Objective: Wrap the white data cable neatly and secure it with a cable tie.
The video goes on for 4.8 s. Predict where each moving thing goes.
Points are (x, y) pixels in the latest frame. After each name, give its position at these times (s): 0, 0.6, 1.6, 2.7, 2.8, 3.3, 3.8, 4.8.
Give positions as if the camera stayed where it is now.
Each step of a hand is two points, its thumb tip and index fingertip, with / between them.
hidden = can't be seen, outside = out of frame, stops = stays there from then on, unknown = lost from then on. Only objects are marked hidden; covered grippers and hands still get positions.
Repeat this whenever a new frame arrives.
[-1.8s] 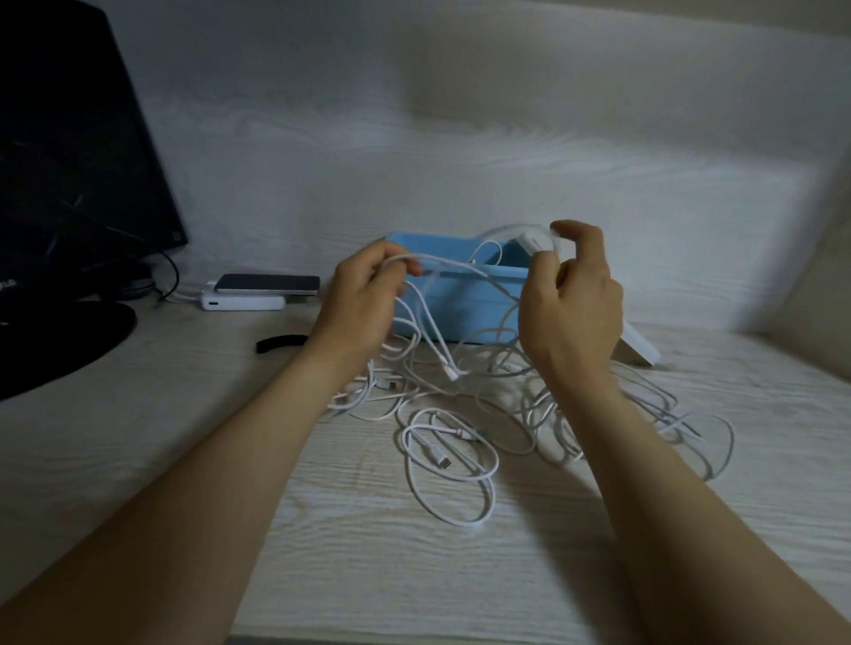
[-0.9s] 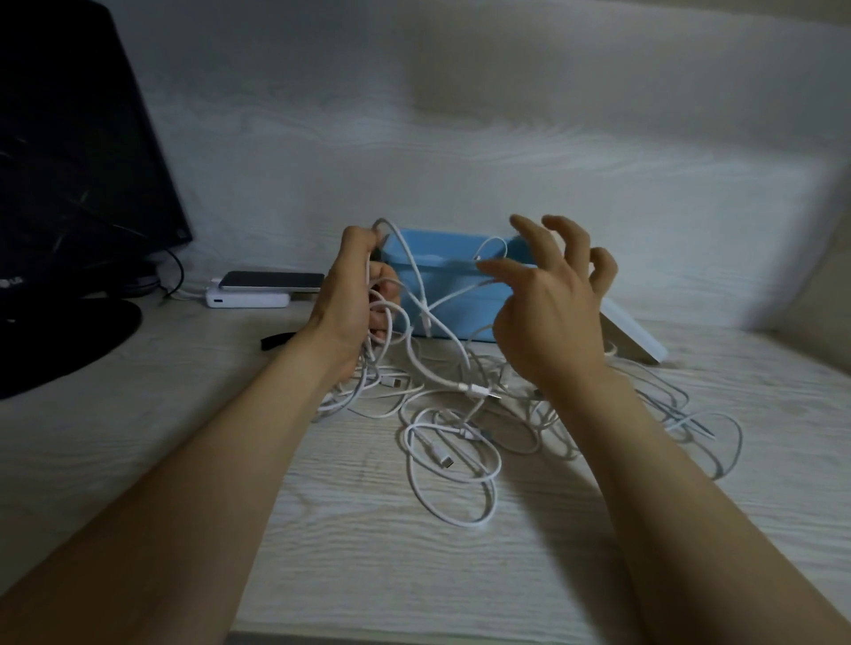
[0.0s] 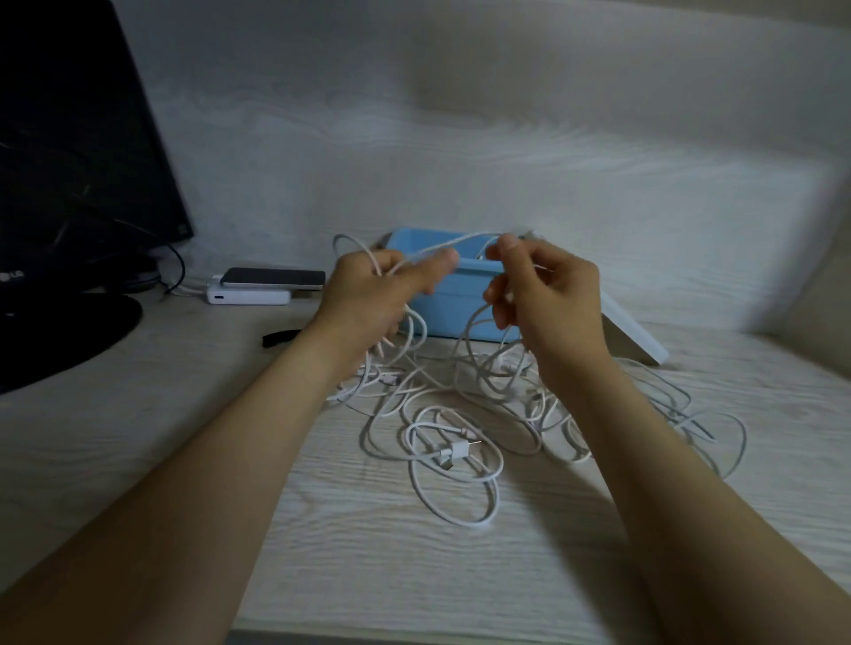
long white data cable: (392, 306) (388, 293) (399, 339) (419, 486) (445, 525) outside outside outside
left hand: (452, 253)/(424, 290) (387, 229)/(411, 258) (406, 297)/(408, 327) (465, 387)/(469, 477) (539, 468)/(485, 551) (458, 485)/outside (477, 287)/(492, 426) (491, 288)/(463, 334)
right hand: (510, 237)/(488, 262) (422, 338)/(422, 290) (431, 343)/(415, 319) (520, 261)/(473, 260) (509, 283)/(468, 306) (521, 340)/(480, 384) (501, 270)/(520, 313) (347, 523)/(336, 573)

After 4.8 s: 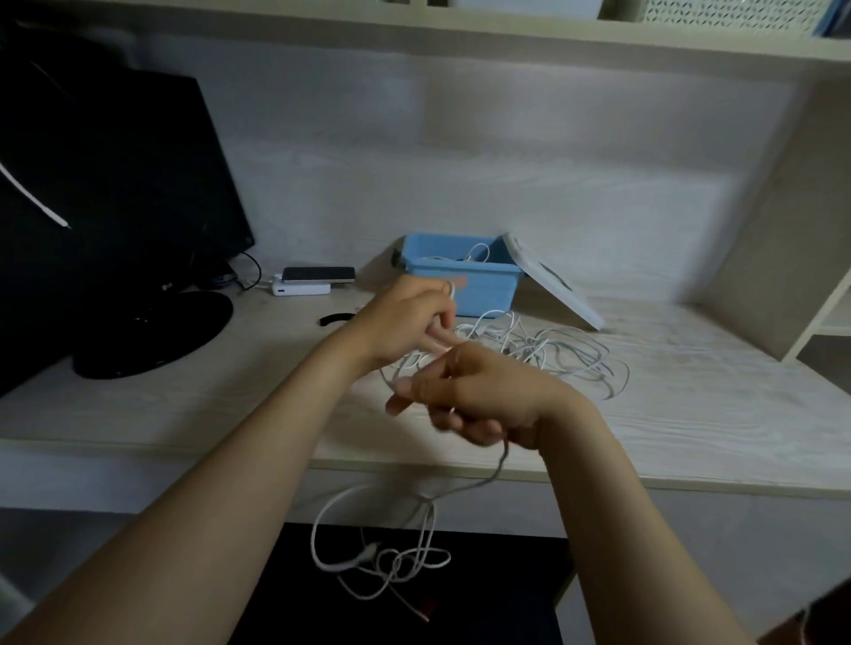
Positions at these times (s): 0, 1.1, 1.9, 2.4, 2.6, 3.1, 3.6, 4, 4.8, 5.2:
long white data cable: (445, 432) (440, 341) (437, 352) (436, 356) (425, 330) (416, 346) (436, 359) (429, 350) (410, 327) (408, 354)
left hand: (458, 303)/(447, 323) (447, 239)/(445, 269) (433, 320)/(426, 336) (437, 313)/(420, 328) (423, 274)/(415, 289) (436, 296)/(440, 306) (432, 333)/(405, 346) (436, 294)/(407, 316) (410, 261)/(410, 283) (435, 299)/(451, 298)
right hand: (405, 392)/(400, 413) (444, 332)/(419, 372) (434, 334)/(439, 298) (449, 305)/(450, 332) (445, 340)/(425, 355) (428, 418)/(404, 409) (504, 383)/(474, 371) (460, 284)/(450, 275) (407, 418)/(396, 421) (423, 383)/(414, 397)

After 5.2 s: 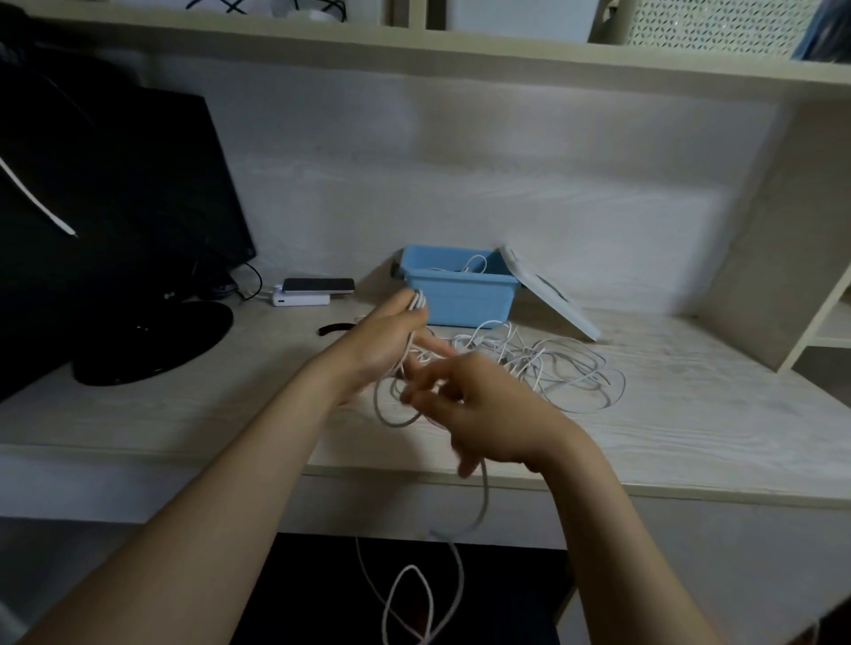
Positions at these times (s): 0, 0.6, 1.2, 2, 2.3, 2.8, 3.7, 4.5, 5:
long white data cable: (406, 359) (443, 353) (417, 337) (443, 366) (436, 365) (416, 340) (414, 311) (372, 299) (309, 300)
left hand: (432, 306)/(448, 305) (441, 313)/(440, 328) (435, 290)/(445, 282) (445, 328)/(424, 364) (436, 314)/(424, 326) (430, 290)/(457, 294) (404, 292)/(385, 304) (388, 304)/(405, 293) (333, 294)/(329, 293)
right hand: (420, 387)/(411, 401) (487, 306)/(469, 346) (400, 406)/(395, 411) (458, 328)/(459, 322) (492, 311)/(439, 342) (397, 397)/(387, 424) (438, 280)/(420, 298) (394, 261)/(389, 264) (357, 327)/(356, 329)

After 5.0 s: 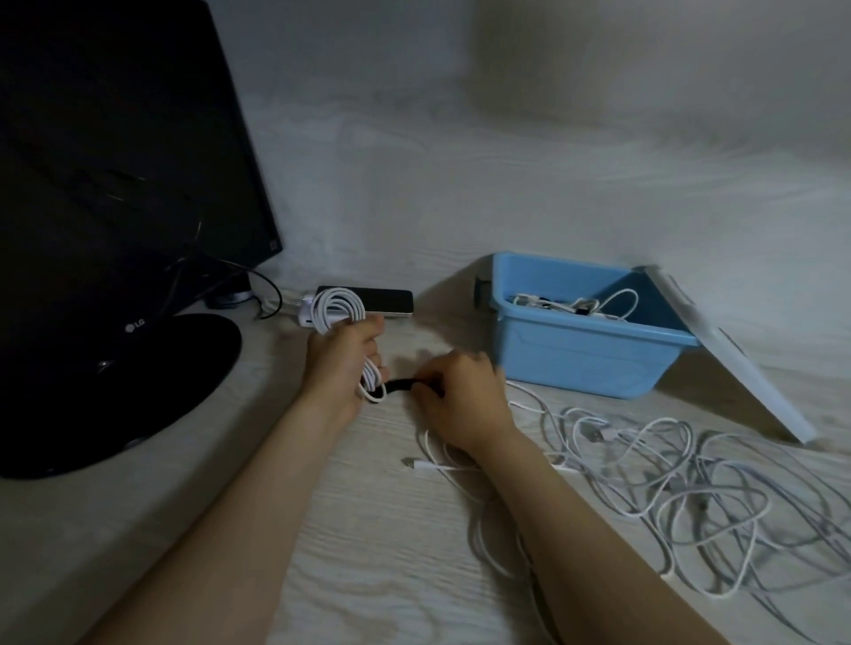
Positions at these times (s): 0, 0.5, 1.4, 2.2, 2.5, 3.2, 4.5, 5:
long white data cable: (348, 335) (396, 347) (394, 346) (384, 325) (459, 358) (457, 376) (438, 337) (453, 338)
black cable tie: (406, 384) (434, 321) (433, 328) (488, 323) (472, 320) (470, 313) (438, 327) (441, 332)
spare black cable ties: (406, 384) (434, 319) (433, 322) (418, 367) (370, 353) stops
left hand: (383, 328)/(379, 326) (434, 337)/(443, 331) (438, 339)/(423, 354) (397, 321)/(398, 333) (437, 364)/(441, 336) (477, 405)/(478, 396) (431, 323)/(448, 350) (434, 313)/(453, 355)
right hand: (417, 382)/(414, 381) (441, 346)/(432, 359) (438, 348)/(442, 357) (478, 327)/(470, 332) (445, 323)/(454, 336) (487, 313)/(478, 350) (461, 342)/(452, 341) (454, 348)/(447, 366)

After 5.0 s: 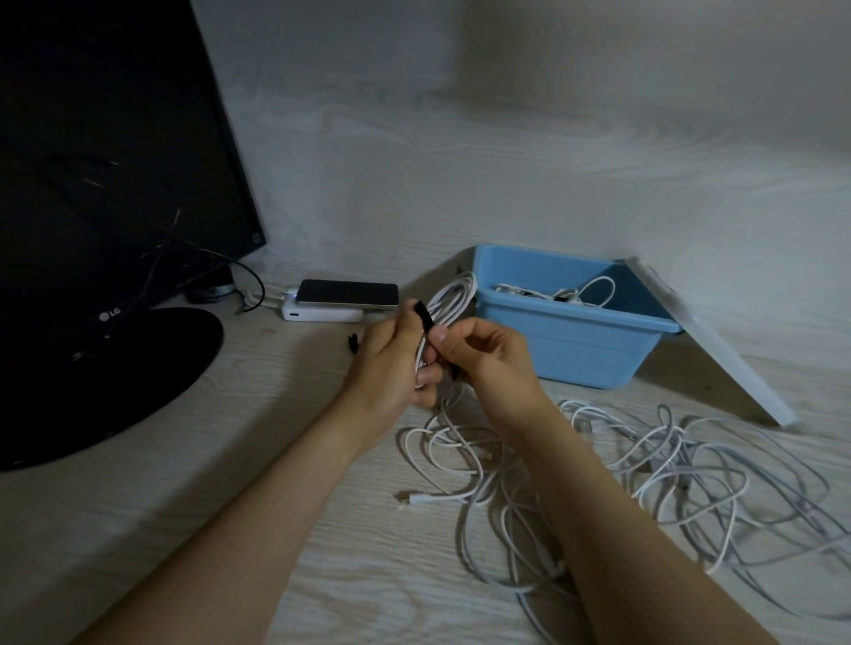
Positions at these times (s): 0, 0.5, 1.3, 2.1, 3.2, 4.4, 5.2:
long white data cable: (436, 323) (427, 317) (467, 364) (439, 367) (438, 384) (430, 364) (458, 357)
black cable tie: (424, 318) (416, 328) (432, 349) (447, 379) (457, 379) (442, 368) (468, 361)
left hand: (418, 299)/(436, 340) (403, 298)/(421, 332) (451, 350)/(459, 345) (447, 367)/(449, 375) (451, 392)/(460, 375) (434, 366)/(426, 364) (438, 348)/(453, 346)
right hand: (437, 334)/(431, 353) (432, 337)/(432, 351) (469, 313)/(442, 342) (451, 352)/(447, 337) (477, 358)/(482, 340) (450, 354)/(464, 340) (472, 364)/(490, 388)

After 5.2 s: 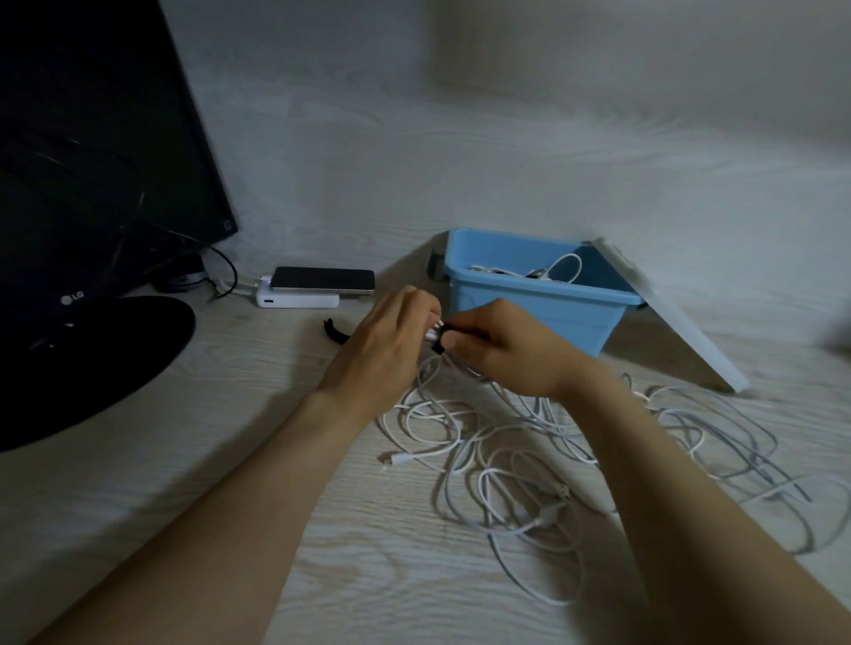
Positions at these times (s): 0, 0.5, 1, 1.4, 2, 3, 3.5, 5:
long white data cable: (433, 332) (454, 304) (508, 300) (510, 228) (487, 267) (542, 269) stops
black cable tie: (443, 336) (467, 322) (497, 281) (521, 247) hidden (543, 270) stops
short white data cable: (423, 428) (423, 428) (423, 428) (423, 428) (423, 428) (437, 399) (453, 370) (483, 293)
tangled white cable: (572, 432) (572, 432) (572, 432) (572, 432) (572, 432) (611, 411) (651, 404) (674, 421)
left hand: (414, 325)/(429, 322) (444, 289)/(448, 261) (500, 270)/(508, 235) (452, 297)/(462, 254) (457, 292)/(460, 262) (410, 349)/(413, 352) (414, 305)/(432, 293) (377, 248)/(396, 274)
right hand: (447, 339)/(465, 361) (463, 316)/(470, 348) (507, 301)/(493, 322) (516, 256)/(521, 236) (500, 256)/(514, 268) (485, 411)/(500, 399) (570, 362)/(553, 342) (590, 287)/(587, 331)

